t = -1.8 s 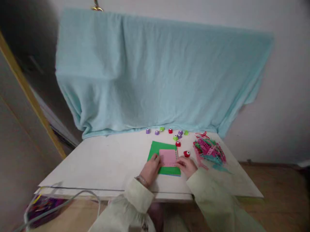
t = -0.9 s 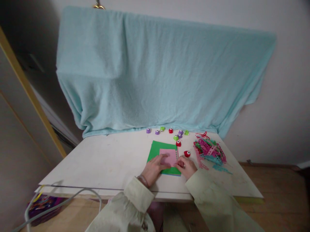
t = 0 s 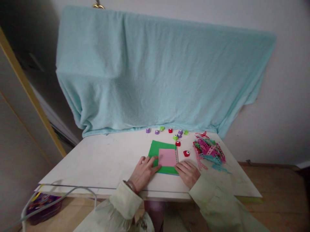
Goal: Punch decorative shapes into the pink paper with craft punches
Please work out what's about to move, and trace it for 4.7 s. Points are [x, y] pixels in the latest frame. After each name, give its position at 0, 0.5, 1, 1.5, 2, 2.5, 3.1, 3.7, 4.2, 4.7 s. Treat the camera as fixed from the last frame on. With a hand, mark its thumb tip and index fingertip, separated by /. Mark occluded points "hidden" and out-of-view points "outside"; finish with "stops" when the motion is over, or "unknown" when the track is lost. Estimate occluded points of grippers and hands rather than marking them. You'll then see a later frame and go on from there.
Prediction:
punched pink paper strip: hidden hidden hidden hidden hidden hidden hidden [168, 165] [169, 164] [175, 167]
left hand: [155, 168]/[162, 166] [153, 171]/[162, 167] [163, 177]/[170, 167] [158, 174]/[164, 167] [157, 166]/[161, 165] [159, 160]/[161, 158] [157, 165]/[160, 156] [158, 164]/[161, 156] [162, 163]/[163, 154] [162, 163]/[163, 154]
right hand: [179, 170]/[174, 168] [181, 171]/[176, 168] [178, 171]/[171, 167] [182, 170]/[176, 168] [185, 166]/[180, 167] [162, 165]/[162, 161] [159, 166]/[159, 166] [168, 172]/[168, 172] [168, 168]/[165, 163] [173, 172]/[173, 171]

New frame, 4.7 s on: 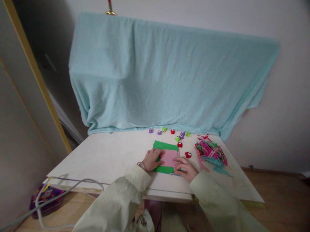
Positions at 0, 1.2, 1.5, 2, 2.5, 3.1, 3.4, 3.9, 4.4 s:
pink paper square: [169, 158] [170, 157] [168, 155] [164, 154] [162, 159] stops
punched pink paper strip: [177, 167] [205, 147] hidden hidden hidden hidden hidden hidden hidden
left hand: [164, 163]/[165, 154] [175, 168]/[176, 164] [170, 166]/[171, 166] [158, 162]/[162, 155] [160, 169]/[160, 168] [159, 168]/[159, 168] [158, 170]/[161, 168] [161, 165]/[160, 165] [161, 165]/[162, 163]
right hand: [175, 172]/[174, 171] [206, 153]/[207, 144] [195, 158]/[192, 148] [175, 162]/[171, 158] [169, 170]/[168, 162] [168, 172]/[166, 163] [169, 166]/[168, 167] stops

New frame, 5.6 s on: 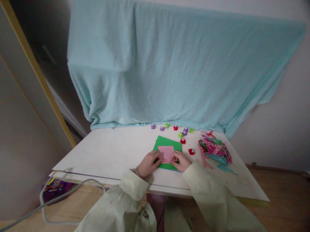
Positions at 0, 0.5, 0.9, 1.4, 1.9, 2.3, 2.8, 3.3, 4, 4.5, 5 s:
left hand: [163, 160]/[162, 162] [163, 161]/[162, 161] [163, 163]/[167, 161] [162, 164]/[169, 164] [161, 164]/[169, 164] [160, 164]/[168, 164] [161, 167]/[168, 163] [152, 168]/[161, 164] [163, 174]/[170, 165] [158, 175]/[166, 165] [151, 177]/[161, 167]
right hand: [171, 161]/[173, 161] [171, 161]/[173, 161] [171, 161]/[173, 162] [171, 161]/[174, 160] [174, 163]/[170, 162] [178, 167]/[173, 164] [180, 167]/[175, 164] [181, 167]/[175, 164] [177, 167]/[172, 162] [177, 168]/[171, 165] [182, 168]/[176, 165]

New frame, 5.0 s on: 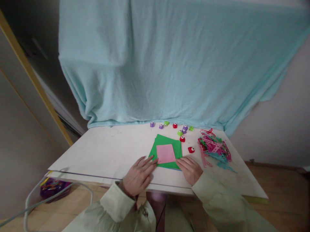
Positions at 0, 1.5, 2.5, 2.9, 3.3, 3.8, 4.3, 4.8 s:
punched pink paper strip: hidden hidden hidden [164, 160] [165, 161] [169, 161] [172, 161] [173, 161]
left hand: [149, 176]/[160, 166] [158, 162]/[159, 152] [158, 162]/[159, 153] [157, 162]/[159, 153] [158, 160]/[159, 153] [159, 161]/[159, 153] stops
right hand: [181, 167]/[175, 164] [159, 162]/[160, 163] [160, 162]/[159, 163] [164, 166]/[162, 162] [161, 164]/[161, 163] [167, 167]/[165, 160] [170, 168]/[170, 165] [171, 164]/[170, 163]

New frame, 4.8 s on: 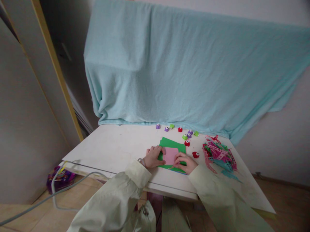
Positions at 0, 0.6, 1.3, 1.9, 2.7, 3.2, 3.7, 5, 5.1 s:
punched pink paper strip: [178, 164] [187, 167] hidden hidden hidden hidden hidden hidden hidden
right hand: [175, 166]/[174, 166] [186, 172]/[186, 172] unknown

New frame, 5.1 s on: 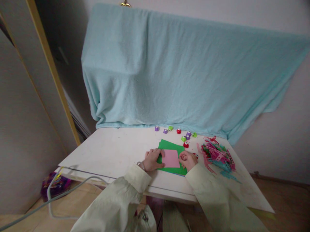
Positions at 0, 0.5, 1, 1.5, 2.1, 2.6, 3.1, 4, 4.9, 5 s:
pink paper square: [170, 159] [170, 159] [170, 158] [170, 158] [170, 154] [168, 161] [168, 162] [174, 152] stops
left hand: [164, 166]/[163, 157] [164, 166]/[163, 157] [164, 166]/[163, 157] [164, 166]/[165, 150] [161, 156]/[160, 152] [159, 157]/[160, 152] [159, 157]/[159, 151] [163, 161]/[165, 161] stops
right hand: [180, 158]/[180, 158] [179, 158]/[180, 158] [179, 157]/[180, 157] [177, 155]/[177, 155] [178, 156]/[179, 158] [175, 160]/[179, 163] [175, 160]/[178, 164] [178, 157]/[179, 161] stops

